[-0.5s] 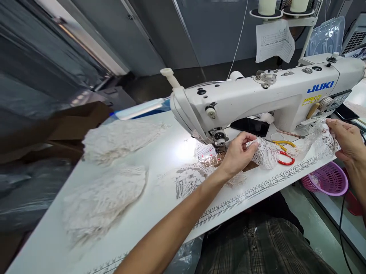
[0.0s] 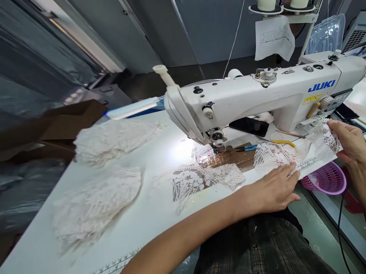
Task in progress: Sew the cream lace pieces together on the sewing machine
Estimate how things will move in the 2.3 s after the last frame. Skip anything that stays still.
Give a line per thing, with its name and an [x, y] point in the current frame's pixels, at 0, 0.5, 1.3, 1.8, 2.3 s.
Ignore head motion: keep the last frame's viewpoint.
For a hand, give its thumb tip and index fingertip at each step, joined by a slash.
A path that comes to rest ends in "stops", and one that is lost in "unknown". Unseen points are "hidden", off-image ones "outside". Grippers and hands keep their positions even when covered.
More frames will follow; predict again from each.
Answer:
cream scalloped lace piece: [273, 156] [279, 159] [247, 174] [237, 177] [235, 174]
cream scalloped lace piece: hidden [328, 136] [284, 176] [279, 166] [285, 165]
left hand: [300, 198]/[298, 175] [300, 197]/[306, 175] [230, 174]/[228, 168] [216, 163]/[214, 160] [211, 166]/[211, 155]

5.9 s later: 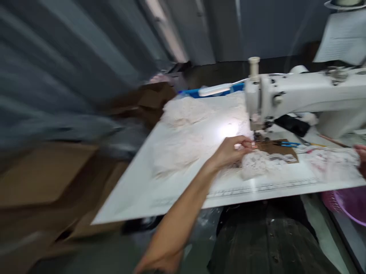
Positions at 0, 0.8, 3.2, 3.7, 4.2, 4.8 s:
cream scalloped lace piece: [264, 163] [261, 164] [253, 165] [229, 192] stops
cream scalloped lace piece: hidden [341, 158] hidden [302, 162] hidden hidden
left hand: [252, 150]/[251, 144] [254, 154]/[246, 143] [235, 143]/[242, 151] [208, 188]/[212, 182] [207, 189]/[213, 179] [204, 189]/[212, 180]

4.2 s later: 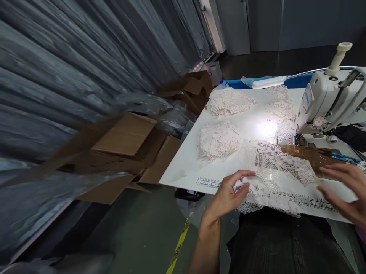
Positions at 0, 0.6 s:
right hand: [327, 186]/[323, 170] [321, 151]/[320, 154]

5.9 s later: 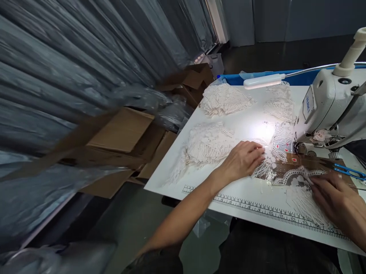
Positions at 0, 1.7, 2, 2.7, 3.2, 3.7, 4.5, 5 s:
cream scalloped lace piece: [266, 164] [275, 170] [275, 170] [275, 170] [275, 170] [275, 170] [265, 173] [267, 173]
cream scalloped lace piece: [303, 194] [359, 195] [352, 192] [353, 192] [334, 188] [311, 191] [361, 200] [361, 200]
chain of sewn lace pieces: [282, 122] [282, 122] [282, 122] [282, 122] [282, 122] [282, 122] [278, 117] [273, 120]
left hand: [264, 158]/[265, 153] [344, 233]/[351, 205] [337, 218]/[335, 191] [357, 239]/[339, 208] [349, 232]/[330, 207] [339, 266]/[316, 247] [269, 116]/[267, 119] [258, 105]/[258, 116]

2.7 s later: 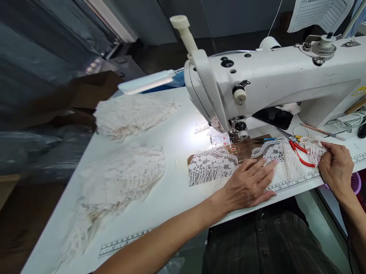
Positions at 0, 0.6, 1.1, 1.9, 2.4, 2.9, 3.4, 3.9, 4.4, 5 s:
cream scalloped lace piece: [213, 167] [213, 167] [213, 167] [204, 176] [206, 175] [212, 173] [222, 165] [223, 163] [212, 160] [218, 160]
cream scalloped lace piece: [272, 158] [262, 160] [240, 173] [280, 157] stops
cream scalloped lace piece: [309, 152] [318, 154] hidden hidden hidden hidden hidden hidden hidden hidden
chain of sewn lace pieces: [212, 132] [212, 132] [212, 132] [208, 114] [204, 120] [201, 121] stops
left hand: [280, 191]/[270, 174] [277, 189]/[266, 176] [275, 219]/[261, 215] [195, 117]/[193, 121] [176, 108]/[182, 120] [162, 124]/[170, 126] [227, 163]/[227, 146] [228, 170]/[231, 152] [229, 163]/[231, 159] [226, 161]/[228, 163]
right hand: [328, 153]/[318, 144] [338, 153]/[328, 137] [252, 168]/[240, 165] [214, 169]/[221, 164] [220, 167]/[221, 161] [225, 163]/[225, 155] [231, 156]/[235, 149] [232, 152]/[241, 154] [232, 163]/[234, 163] [238, 153]/[230, 150]

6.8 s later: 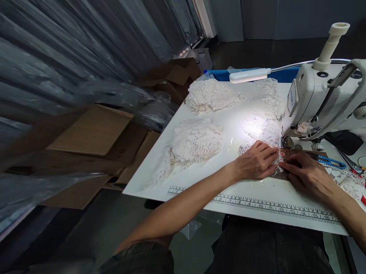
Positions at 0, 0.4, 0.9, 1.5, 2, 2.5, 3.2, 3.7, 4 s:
cream scalloped lace piece: [266, 154] [267, 153] [266, 147] [266, 144] [266, 143] [267, 141] [266, 141] [266, 140] [266, 137]
left hand: [277, 164]/[278, 156] [277, 164]/[279, 156] [277, 157]/[280, 151] [277, 154]/[280, 148] [276, 156]/[280, 147] [277, 156]/[281, 148] [277, 156]/[282, 149] [277, 155]/[279, 150] [277, 151]/[280, 146]
right hand: [289, 169]/[279, 163] [288, 168]/[279, 163] [288, 163]/[279, 159] [288, 162]/[278, 157] [287, 162]/[277, 157] [288, 163]/[278, 157] [289, 162]/[279, 157] [289, 162]/[280, 156] [289, 160]/[280, 151]

